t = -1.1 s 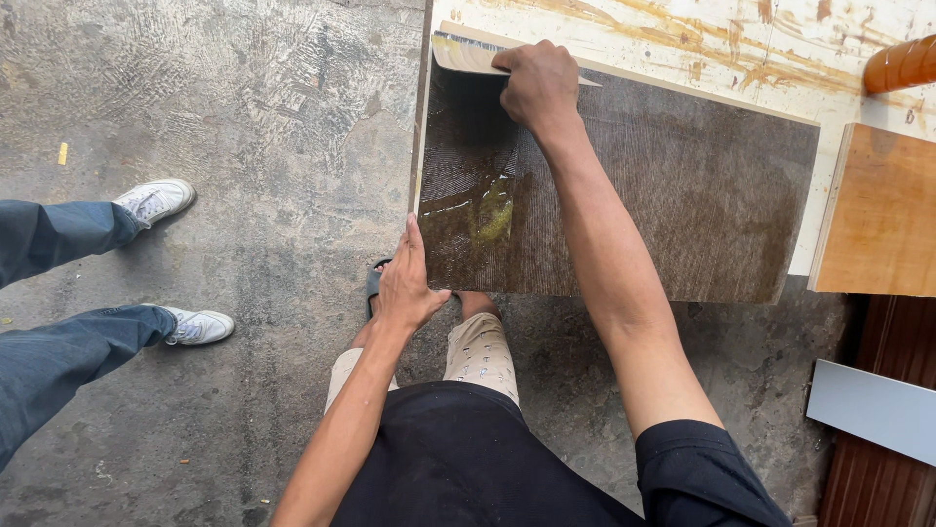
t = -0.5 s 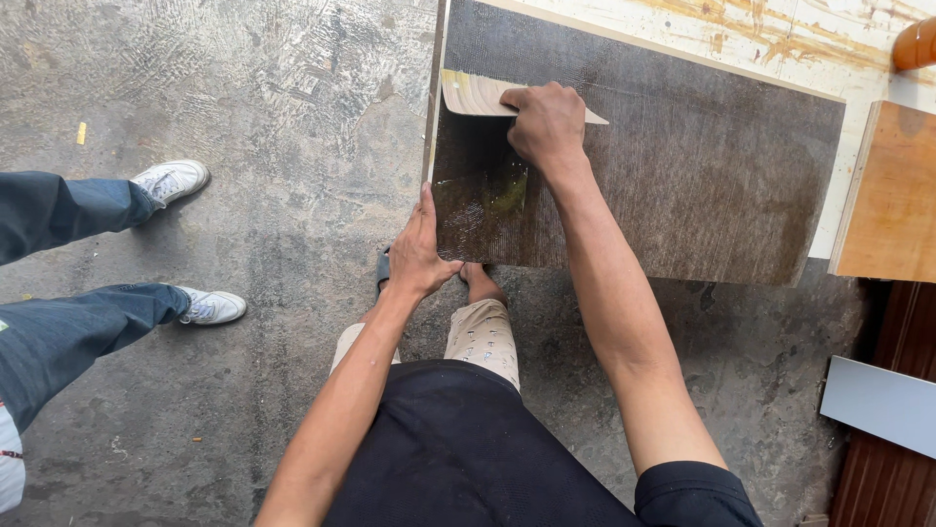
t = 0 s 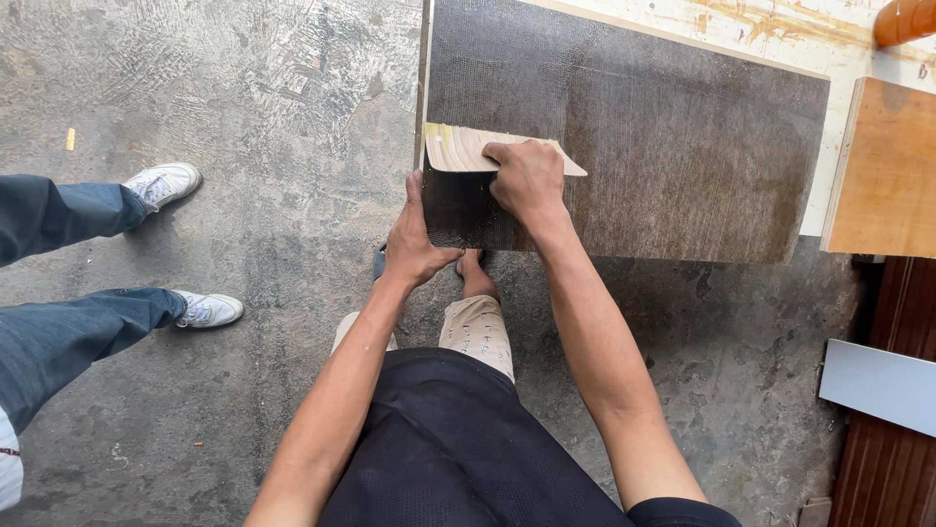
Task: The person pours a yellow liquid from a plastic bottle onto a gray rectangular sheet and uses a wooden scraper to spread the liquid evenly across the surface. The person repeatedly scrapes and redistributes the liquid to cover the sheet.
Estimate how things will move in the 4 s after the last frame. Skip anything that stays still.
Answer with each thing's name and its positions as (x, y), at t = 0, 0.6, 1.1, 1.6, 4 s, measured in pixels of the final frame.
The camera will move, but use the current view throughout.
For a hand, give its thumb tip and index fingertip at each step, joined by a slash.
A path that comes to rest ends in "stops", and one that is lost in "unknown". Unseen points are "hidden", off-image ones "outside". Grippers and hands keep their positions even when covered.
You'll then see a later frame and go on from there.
wooden scraper: (494, 151) (497, 158) (492, 192) (487, 238) hidden
gray wood-grain sheet: (617, 135) (622, 142) (622, 141) (622, 139) (824, 74)
left hand: (457, 249)/(404, 168) (426, 92)/(433, 87) (432, 92)/(430, 84) (433, 90)/(432, 83) unknown
right hand: (511, 166)/(485, 150) (506, 177)/(493, 162) (499, 213)/(489, 202) (496, 264)/(487, 253) (660, 91)/(717, 20)

